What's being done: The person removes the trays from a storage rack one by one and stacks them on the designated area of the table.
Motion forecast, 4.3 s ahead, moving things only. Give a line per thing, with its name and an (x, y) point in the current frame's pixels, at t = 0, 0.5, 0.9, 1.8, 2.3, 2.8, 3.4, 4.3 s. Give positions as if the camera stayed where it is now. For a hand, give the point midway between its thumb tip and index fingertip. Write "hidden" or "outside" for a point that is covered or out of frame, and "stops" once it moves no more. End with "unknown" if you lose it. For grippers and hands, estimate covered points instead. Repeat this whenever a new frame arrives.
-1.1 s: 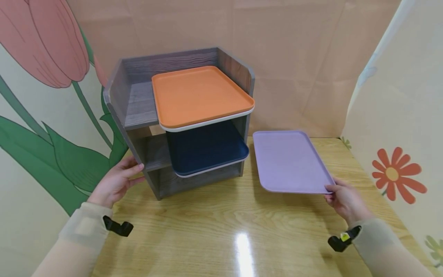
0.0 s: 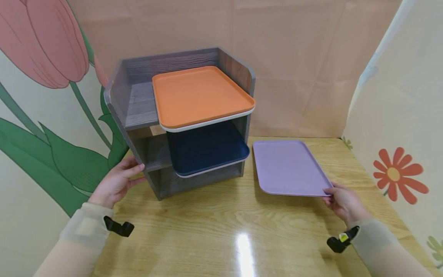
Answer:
right hand: (333, 186) (330, 188) (332, 190) (331, 195) (330, 196) (330, 196) (325, 171) unknown

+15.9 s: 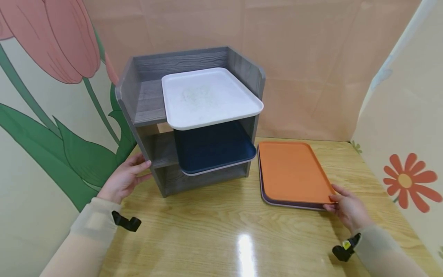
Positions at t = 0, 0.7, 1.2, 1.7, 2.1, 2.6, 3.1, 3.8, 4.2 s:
right hand: (339, 191) (339, 194) (338, 195) (337, 195) (342, 190) (339, 170) (316, 139) (282, 100) (271, 99)

